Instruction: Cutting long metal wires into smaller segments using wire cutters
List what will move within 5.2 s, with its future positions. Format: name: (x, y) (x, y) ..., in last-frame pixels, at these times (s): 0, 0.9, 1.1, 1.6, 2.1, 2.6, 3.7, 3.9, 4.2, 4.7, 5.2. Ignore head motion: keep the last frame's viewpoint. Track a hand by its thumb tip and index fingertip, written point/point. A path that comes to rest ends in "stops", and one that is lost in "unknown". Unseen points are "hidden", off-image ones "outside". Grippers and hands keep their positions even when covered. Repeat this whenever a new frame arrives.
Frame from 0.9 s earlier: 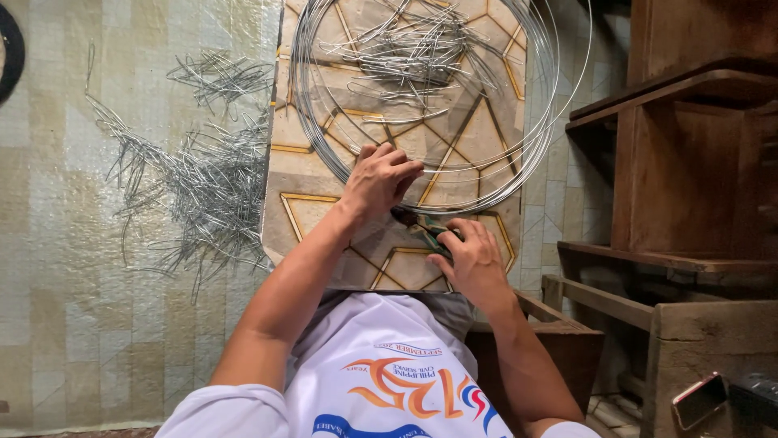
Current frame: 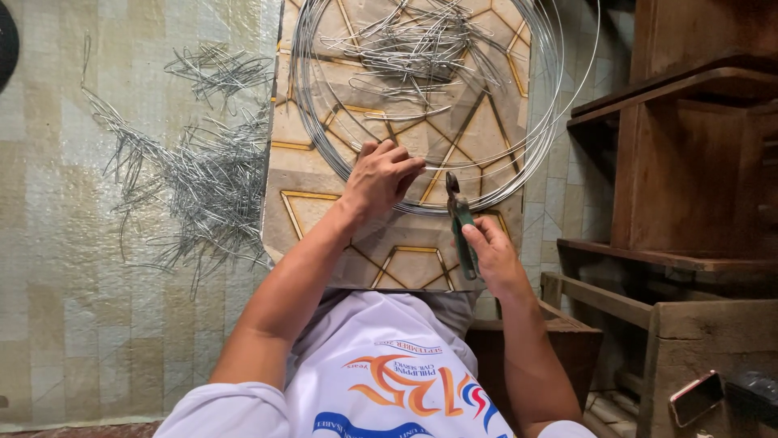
left hand: (420, 169)/(423, 168) (420, 169)/(421, 168) (420, 169)/(421, 168) (419, 168)/(421, 167) (419, 167)/(420, 166) (419, 166)/(414, 164) (417, 168)/(412, 166) (417, 172)/(411, 171) (420, 177)/(410, 182) (429, 174)/(428, 176) (375, 88)/(379, 84)
right hand: (459, 228)/(453, 235) (463, 224)/(461, 231) (462, 224)/(460, 230) (462, 225)/(463, 228) (460, 225)/(462, 227) (464, 224)/(464, 226) (462, 225)/(464, 224) (459, 225)/(466, 223) (454, 225)/(464, 220) (449, 228)/(460, 222) (463, 231)/(463, 230)

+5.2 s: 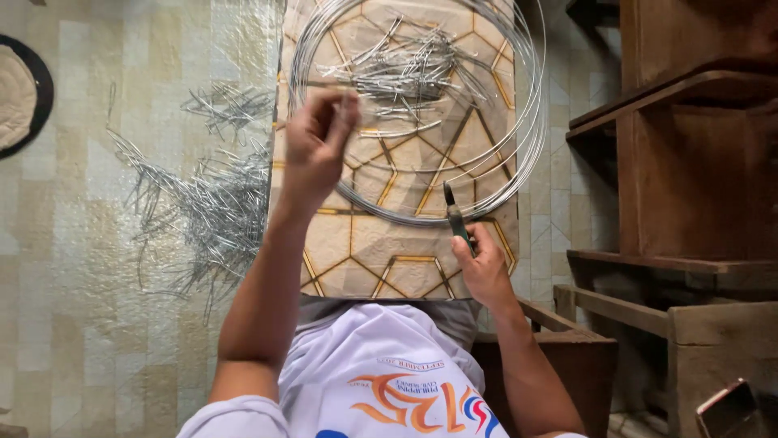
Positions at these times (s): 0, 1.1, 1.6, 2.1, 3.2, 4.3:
green-handled wire cutters: (457, 221) (422, 263) stops
coil of silver wire: (417, 103) (417, 103) (412, 100) (416, 108) (430, 113) (417, 98)
left hand: (357, 105)/(361, 102) (428, 191)/(435, 190) (454, 212)/(455, 209) (454, 210)/(462, 199) (379, 138)/(401, 134) (378, 138)/(396, 137)
right hand: (459, 239)/(459, 239) (423, 275)/(433, 262) (451, 210)/(503, 178) (456, 204)/(481, 180) (460, 171)/(468, 170) (444, 168)/(455, 165)

